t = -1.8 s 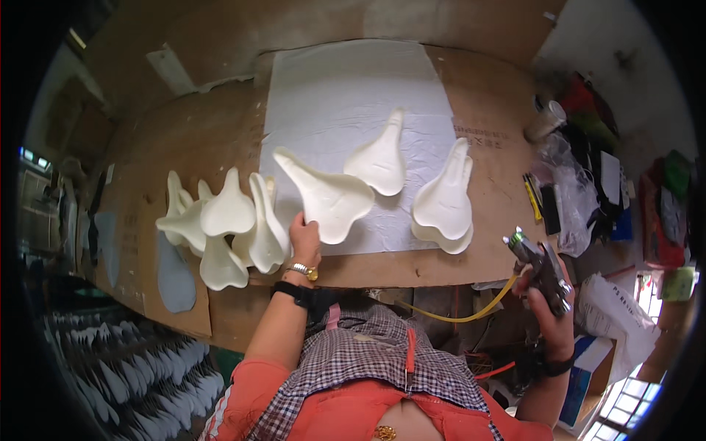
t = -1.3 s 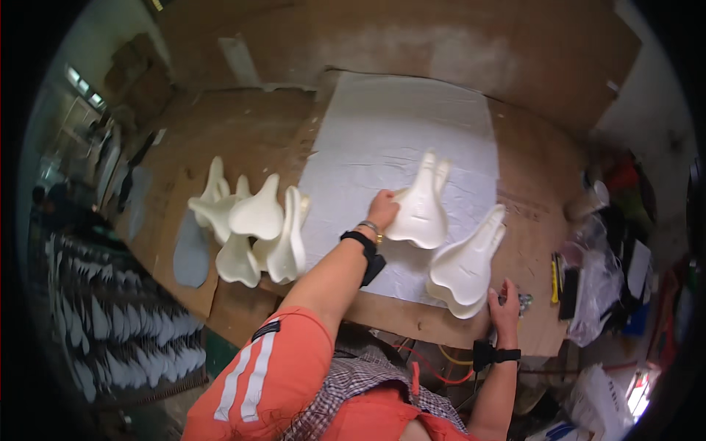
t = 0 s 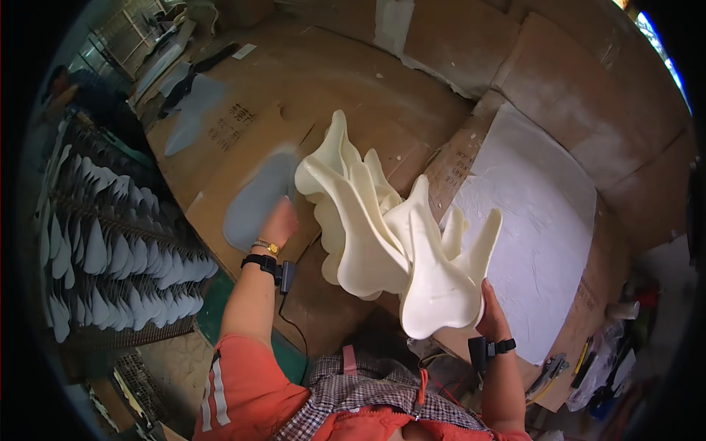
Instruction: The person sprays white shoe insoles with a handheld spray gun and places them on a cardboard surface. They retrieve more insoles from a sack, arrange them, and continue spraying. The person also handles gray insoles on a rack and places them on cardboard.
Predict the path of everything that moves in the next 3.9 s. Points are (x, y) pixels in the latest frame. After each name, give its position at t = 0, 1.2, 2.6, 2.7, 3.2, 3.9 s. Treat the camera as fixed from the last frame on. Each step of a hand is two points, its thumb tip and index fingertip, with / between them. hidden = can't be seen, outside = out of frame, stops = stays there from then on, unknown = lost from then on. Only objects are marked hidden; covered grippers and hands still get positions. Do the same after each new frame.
bunch of white foam saddle pads: (397, 243) (405, 245) (385, 225) (385, 225) (377, 210) (374, 199)
left hand: (287, 197)/(290, 206) (402, 263)/(397, 215) (324, 230)/(325, 224) (323, 226)/(323, 221) (325, 197)/(328, 195) (325, 192)/(327, 182)
right hand: (484, 280)/(464, 275) (476, 266)/(479, 252) (484, 245)/(458, 241) (485, 245)/(458, 240) (457, 214)/(445, 215) (428, 207)/(439, 207)

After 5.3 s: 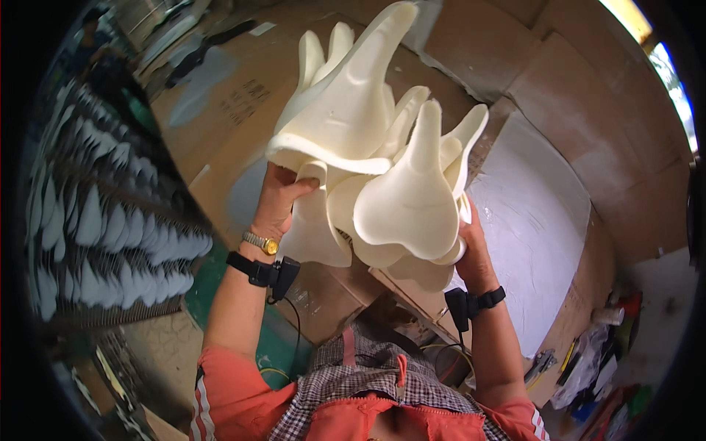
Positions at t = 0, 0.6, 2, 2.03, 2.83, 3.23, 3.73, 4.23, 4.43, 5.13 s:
bunch of white foam saddle pads: (373, 160) (231, 272) (124, 366) (117, 352) (86, 255) (75, 255) (74, 193) (73, 178) (74, 168) (71, 168)
left hand: (316, 184)/(301, 141) (205, 418)/(181, 396) (112, 418)/(104, 416) (107, 415)/(100, 414) unknown
right hand: (457, 222)/(455, 193) (328, 382)/(313, 331) (107, 374)/(99, 358) (102, 372)/(95, 355) (62, 316)/(63, 298) (47, 271)/(49, 257) (43, 212)/(44, 205) (46, 178)/(49, 172) (48, 167)/(52, 162) (53, 146)/(55, 145)

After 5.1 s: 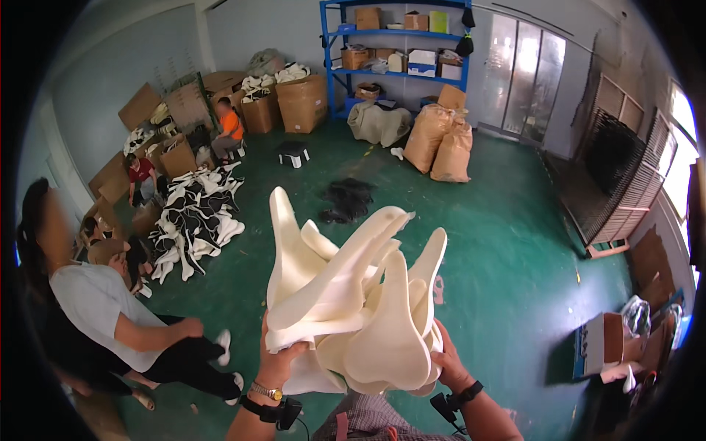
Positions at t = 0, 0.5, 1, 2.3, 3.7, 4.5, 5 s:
bunch of white foam saddle pads: (355, 303) (347, 282) (342, 249) stops
left hand: (307, 347)/(286, 312) (328, 236)/(321, 226) (330, 196)/(316, 188) (382, 182)/(384, 187) (440, 175)/(440, 183) (441, 169)/(441, 176) (457, 185)/(456, 193)
right hand: (433, 353)/(431, 320) (392, 232)/(389, 229) (372, 200)/(371, 208) (407, 151)/(407, 154) (421, 137)/(420, 141) (415, 138)/(414, 142) (416, 143)/(416, 147)

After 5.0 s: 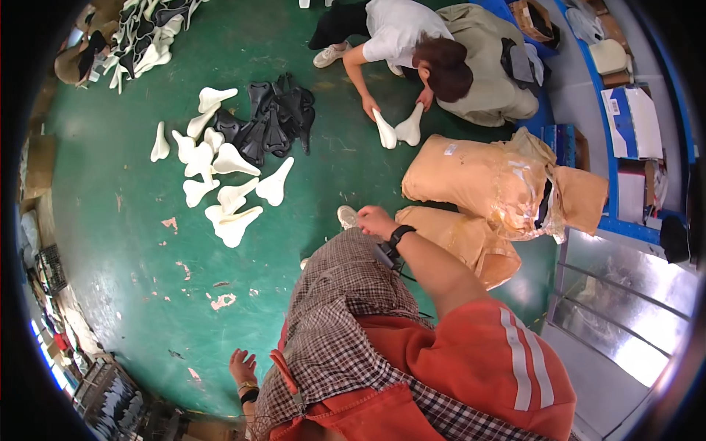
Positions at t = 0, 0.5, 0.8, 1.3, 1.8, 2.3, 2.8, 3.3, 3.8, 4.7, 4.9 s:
left hand: (239, 351)/(237, 346) (236, 344)/(234, 339) (244, 339)/(243, 336) (241, 326)/(246, 322) (248, 323)/(254, 322) (258, 325)/(258, 323) (263, 324)/(262, 322) (261, 323)/(260, 320) (247, 332)/(247, 327) (267, 357)/(257, 349) (251, 340)/(252, 337)
right hand: (357, 219)/(357, 217) (371, 231)/(371, 232) (382, 217)/(381, 216) (398, 211)/(396, 210) (400, 207)/(398, 206) (400, 201)/(399, 201) (399, 206)/(397, 207) (397, 203)/(396, 204) (392, 204)/(395, 190) (340, 251)/(338, 248) (371, 241)/(372, 227)

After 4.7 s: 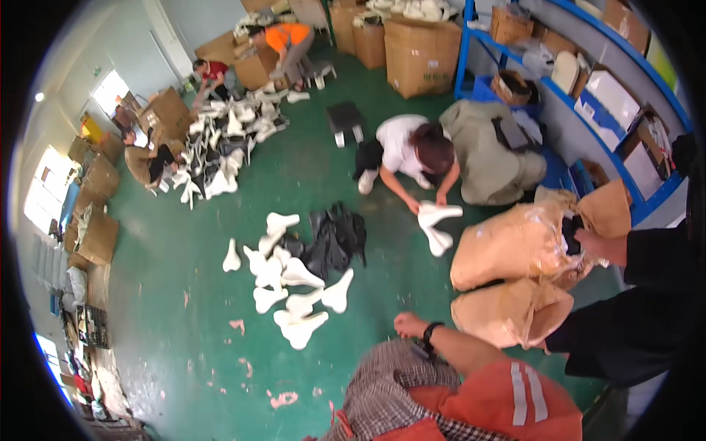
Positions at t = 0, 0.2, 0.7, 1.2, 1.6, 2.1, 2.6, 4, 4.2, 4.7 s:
left hand: (324, 440)/(314, 433) (309, 419)/(311, 418) (308, 428)/(306, 424) (264, 432)/(271, 429) outside outside (155, 422)/(155, 421) (112, 415)/(113, 415) (106, 412)/(107, 410) (99, 415)/(100, 415)
right hand: (395, 325)/(394, 325) (420, 311)/(420, 301) (350, 271)/(347, 243) (345, 357)/(348, 354) (237, 352)/(232, 341) (163, 355)/(165, 355) (146, 334)/(148, 332) (87, 367)/(88, 368) (89, 366)/(90, 367) (86, 376)/(86, 376)

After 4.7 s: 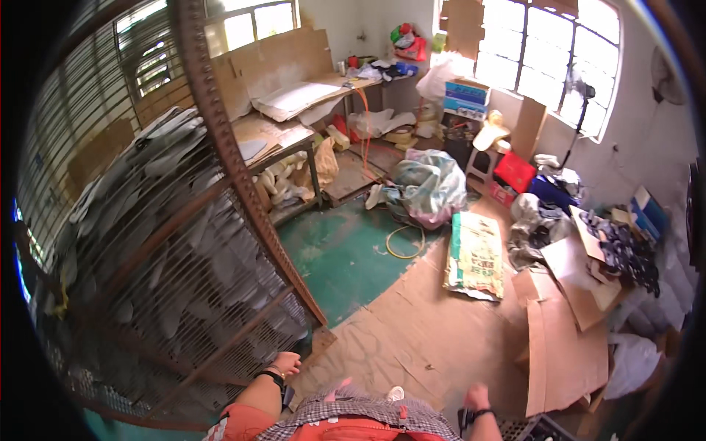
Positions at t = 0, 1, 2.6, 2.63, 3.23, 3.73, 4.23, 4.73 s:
metal spray gun: (347, 85) (347, 85) (297, 97) (291, 97) (273, 95) (277, 92) (280, 93) (281, 104)
left hand: (295, 355)/(298, 358) (300, 190)/(299, 192) (258, 152)/(254, 158) (255, 153)/(252, 159) (242, 193)/(241, 197) (243, 172)/(242, 174) (248, 174)/(246, 176) (245, 166)/(242, 168)
right hand: (463, 392)/(462, 394) (380, 110)/(378, 108) (304, 97)/(304, 99) (297, 100)/(296, 102) (275, 98)/(277, 100) (281, 95)/(282, 96) (287, 95)/(283, 99) (285, 106)/(281, 108)

